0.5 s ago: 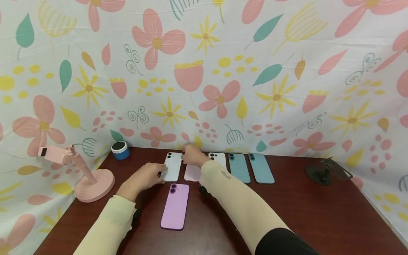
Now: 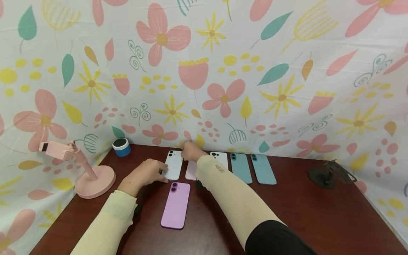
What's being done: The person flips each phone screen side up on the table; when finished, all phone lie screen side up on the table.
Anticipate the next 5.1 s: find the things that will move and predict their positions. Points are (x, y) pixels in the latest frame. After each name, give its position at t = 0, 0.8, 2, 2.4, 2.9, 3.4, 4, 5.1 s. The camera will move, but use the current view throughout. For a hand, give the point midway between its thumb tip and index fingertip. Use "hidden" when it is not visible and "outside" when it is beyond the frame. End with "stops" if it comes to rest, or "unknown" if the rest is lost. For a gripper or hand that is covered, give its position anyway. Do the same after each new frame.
left hand: (174, 176) (173, 178) (174, 173) (175, 172) (178, 166) (178, 162) (175, 162) (168, 163)
right hand: (189, 152) (190, 156) (188, 147) (188, 147) (186, 146) (185, 147) (184, 143) (181, 148)

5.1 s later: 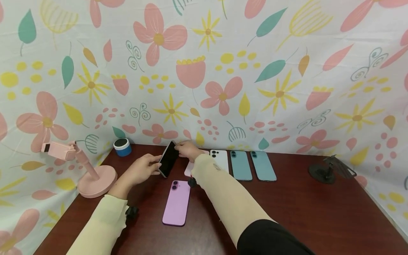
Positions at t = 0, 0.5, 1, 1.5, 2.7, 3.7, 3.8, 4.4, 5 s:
left hand: (168, 162) (165, 164) (167, 167) (169, 169) (191, 166) (199, 177) stops
right hand: (181, 147) (179, 151) (180, 152) (181, 151) (211, 146) (209, 148) stops

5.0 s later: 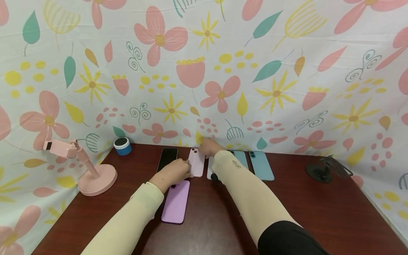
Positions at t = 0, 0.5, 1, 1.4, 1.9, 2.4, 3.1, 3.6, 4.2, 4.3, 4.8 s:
left hand: (198, 175) (196, 175) (197, 174) (198, 171) (202, 169) (202, 167) (200, 162) (197, 161) (193, 161) (192, 161) (190, 164)
right hand: (208, 150) (208, 151) (209, 147) (208, 148) (208, 145) (207, 145) (204, 143) (201, 143) (203, 143) (204, 144) (204, 148)

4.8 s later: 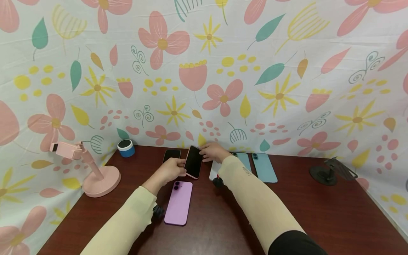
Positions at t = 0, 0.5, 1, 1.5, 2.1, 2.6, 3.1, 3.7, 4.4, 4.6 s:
white phone: (215, 169) (215, 169) (215, 169) (215, 169) (215, 169) (215, 169) (223, 167) (224, 166) (218, 167) (219, 167)
left hand: (193, 165) (194, 168) (193, 172) (193, 172) (210, 167) (219, 169) (224, 173) (224, 179) (218, 179) (218, 179)
right hand: (207, 150) (207, 153) (206, 153) (206, 150) (220, 144) (230, 148) (232, 150) (232, 151) (230, 154) (231, 155)

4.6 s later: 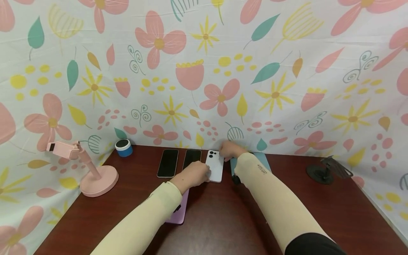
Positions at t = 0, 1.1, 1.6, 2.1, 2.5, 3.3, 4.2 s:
left hand: (216, 179) (216, 180) (216, 180) (217, 182) (221, 183) (223, 179) (224, 165)

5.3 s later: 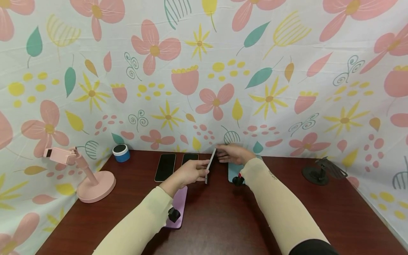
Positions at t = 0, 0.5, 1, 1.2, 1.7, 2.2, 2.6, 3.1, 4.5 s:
left hand: (216, 166) (213, 165) (210, 166) (209, 166) (210, 169) (211, 173) (211, 175) (210, 178) (232, 173)
right hand: (223, 148) (224, 150) (222, 153) (222, 153) (222, 157) (222, 157) (222, 157) (223, 157) (238, 150)

